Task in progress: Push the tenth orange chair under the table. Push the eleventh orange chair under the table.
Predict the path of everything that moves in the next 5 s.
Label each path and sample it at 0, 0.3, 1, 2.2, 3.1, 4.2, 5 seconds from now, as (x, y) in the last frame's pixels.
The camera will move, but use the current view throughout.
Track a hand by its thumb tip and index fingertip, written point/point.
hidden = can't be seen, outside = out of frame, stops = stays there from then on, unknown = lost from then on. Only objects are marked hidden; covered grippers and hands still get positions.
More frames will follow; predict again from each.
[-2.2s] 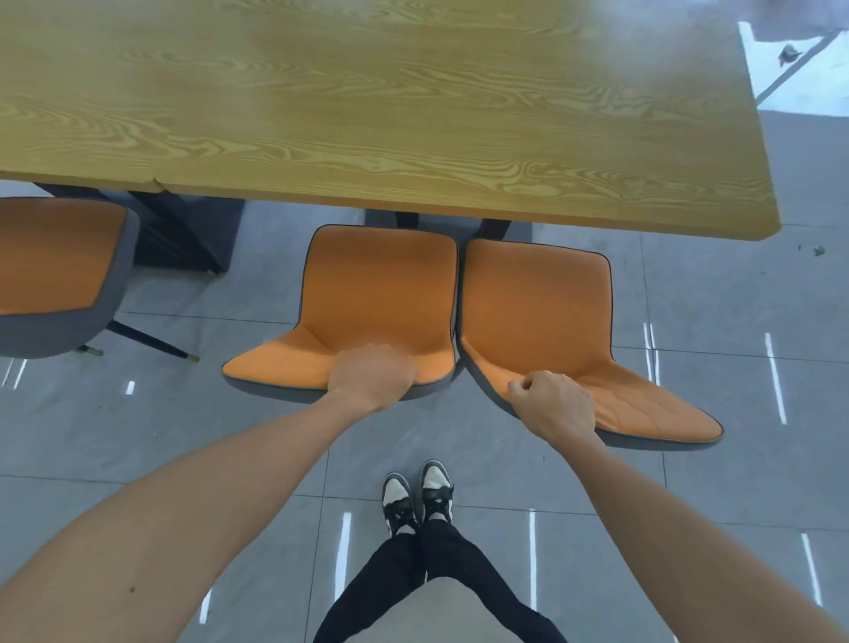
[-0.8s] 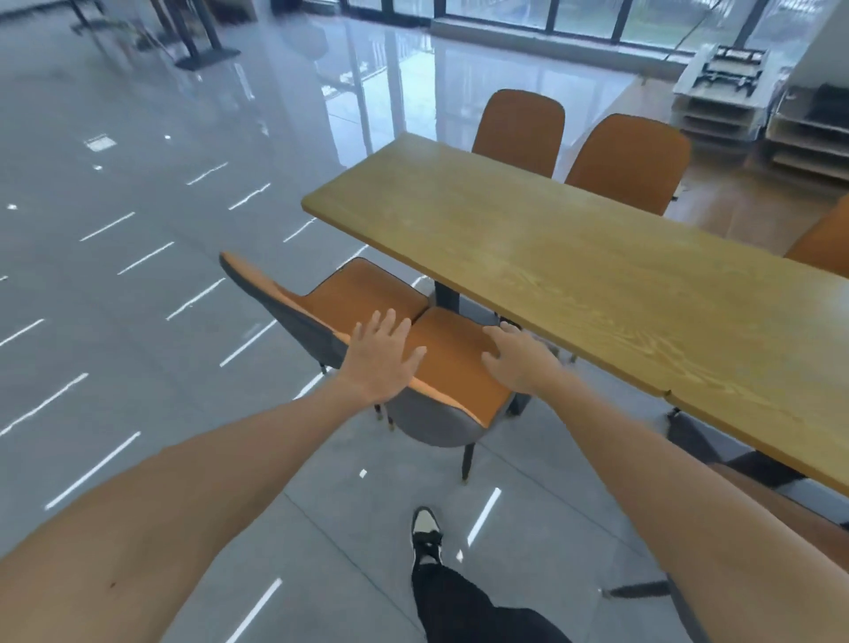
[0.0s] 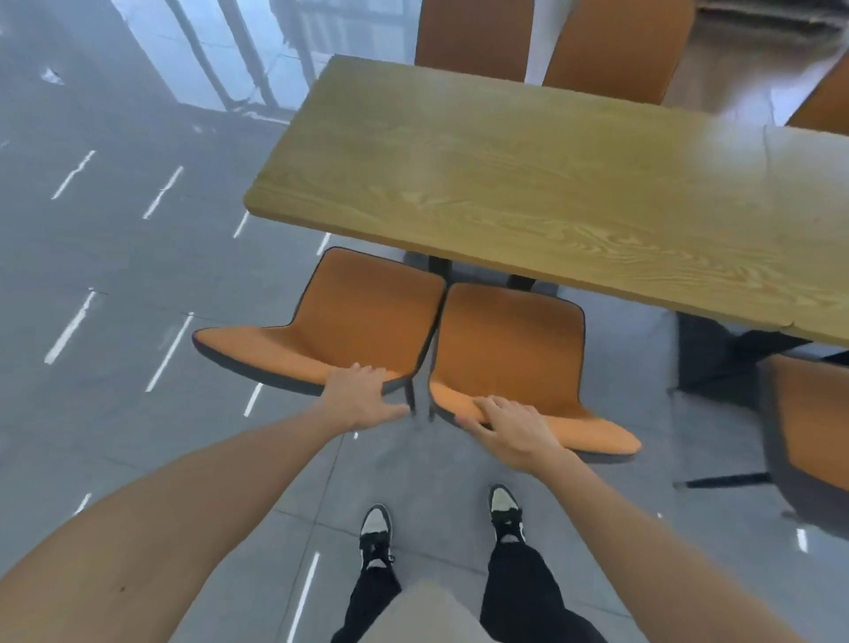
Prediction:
orange chair with grey back: (342, 329) (345, 328) (349, 339) (366, 344) (367, 339) (424, 369) (424, 369)
orange chair with grey back: (515, 371) (519, 370) (515, 377) (526, 386) (522, 381) (531, 317) (531, 317)
left hand: (407, 406)/(380, 372) (332, 403)/(354, 381) (337, 403)/(344, 398) (359, 408)/(362, 403) (392, 379)/(371, 401) (162, 197)/(173, 181) outside
right hand: (460, 412)/(478, 395) (478, 438)/(477, 397) (465, 429)/(467, 411) (494, 446)/(489, 427) (491, 405)/(493, 433) (214, 207)/(238, 211) (218, 6)/(242, 2)

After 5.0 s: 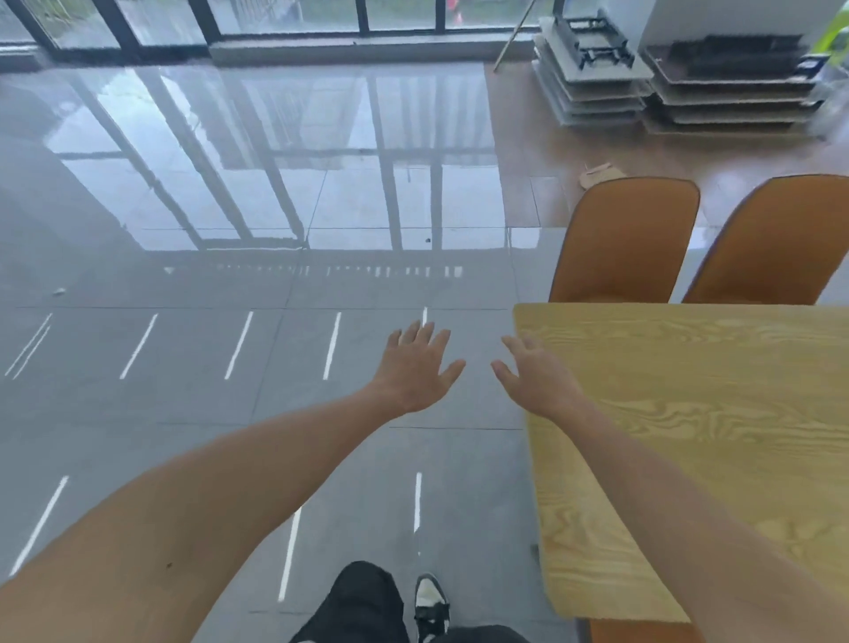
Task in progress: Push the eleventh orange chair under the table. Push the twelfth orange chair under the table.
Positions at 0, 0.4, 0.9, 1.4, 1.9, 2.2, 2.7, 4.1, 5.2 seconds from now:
orange chair with grey back: (772, 241) (772, 241) (772, 241) (772, 241) (772, 241) (772, 241) (793, 266) (771, 311) (753, 359)
orange chair with grey back: (626, 241) (626, 241) (626, 241) (626, 241) (626, 241) (659, 239) (667, 241) (718, 200) outside
left hand: (459, 357)/(442, 327) (487, 236)/(484, 218) (578, 177)/(586, 167) (647, 144)/(659, 149) (729, 140)/(750, 149) (750, 169)/(782, 183) (768, 193)/(768, 208) (764, 189)/(765, 196) outside
right hand: (497, 362)/(509, 337) (518, 249)/(537, 238) (602, 193)/(623, 198) (664, 168)/(681, 187) (714, 159)/(715, 190) (697, 175)/(690, 208) (675, 186)/(675, 202) (690, 186)/(686, 196) outside

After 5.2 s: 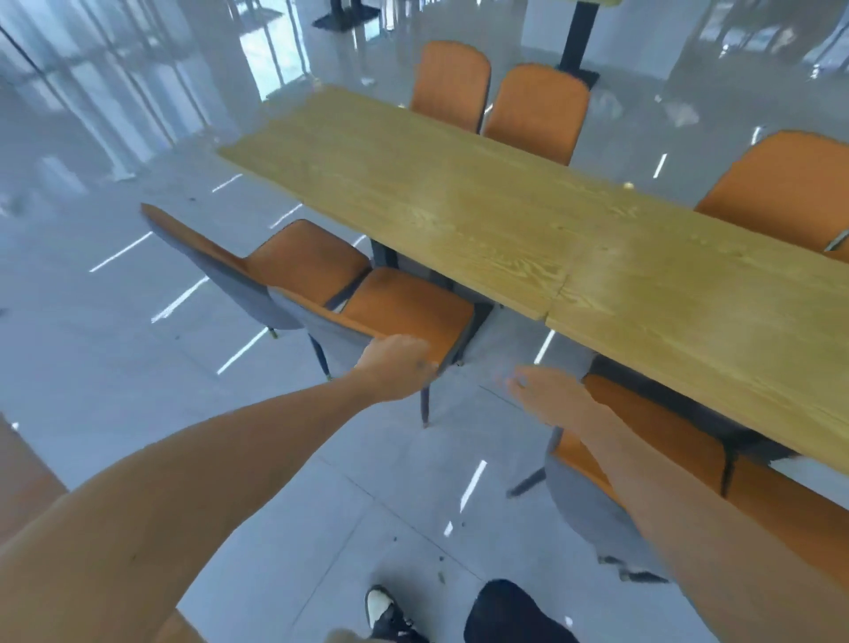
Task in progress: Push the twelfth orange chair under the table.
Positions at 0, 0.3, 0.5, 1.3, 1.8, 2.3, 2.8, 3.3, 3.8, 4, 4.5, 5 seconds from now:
orange chair with grey back: (272, 268) (272, 268) (272, 268) (278, 270) (279, 272) (276, 274) (276, 272) (279, 273) (279, 271) (280, 268) (278, 272) (288, 278)
orange chair with grey back: (391, 318) (391, 318) (391, 318) (390, 327) (369, 323) (360, 317) (354, 312) (349, 308) (346, 303) (345, 301) (337, 298) (326, 290)
left hand: (432, 363)/(416, 369) (323, 271)/(318, 279) (280, 249)/(280, 251) (214, 250)/(191, 254) (226, 251)/(198, 258) (228, 250)/(199, 260) (221, 252)/(194, 260) (223, 253)/(201, 261) (224, 242)/(200, 254) (229, 242)/(207, 250) (222, 249)/(200, 254) (172, 252)/(198, 237)
right hand: (512, 381)/(520, 395) (383, 292)/(395, 293) (336, 263)/(352, 267) (301, 290)/(289, 310) (274, 283)/(259, 297) (271, 283)/(258, 291) (269, 286)/(256, 292) (268, 279)/(256, 292) (274, 281)/(260, 288) (275, 284)/(260, 289) (272, 286)/(259, 291) (219, 285)/(226, 269)

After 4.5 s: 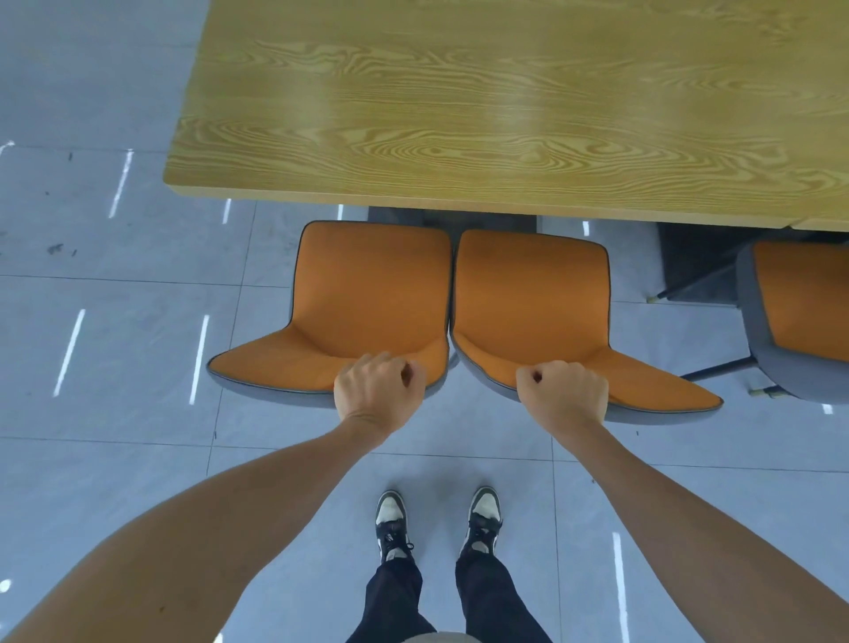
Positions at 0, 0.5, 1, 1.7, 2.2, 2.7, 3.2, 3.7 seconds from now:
orange chair with grey back: (354, 312) (346, 318) (328, 302) (334, 323) (346, 323) (349, 319) (353, 320) (355, 323)
left hand: (405, 362)/(391, 393) (305, 403)/(329, 359) (261, 381)/(292, 363) (324, 405)/(321, 377) (425, 360)/(392, 397) stops
right hand: (538, 378)/(552, 402) (422, 409)/(416, 382) (421, 401)/(401, 376) (415, 400)/(442, 361) (541, 412)/(538, 403) (559, 419)/(547, 410) (510, 377)/(535, 404) (523, 369)/(538, 403)

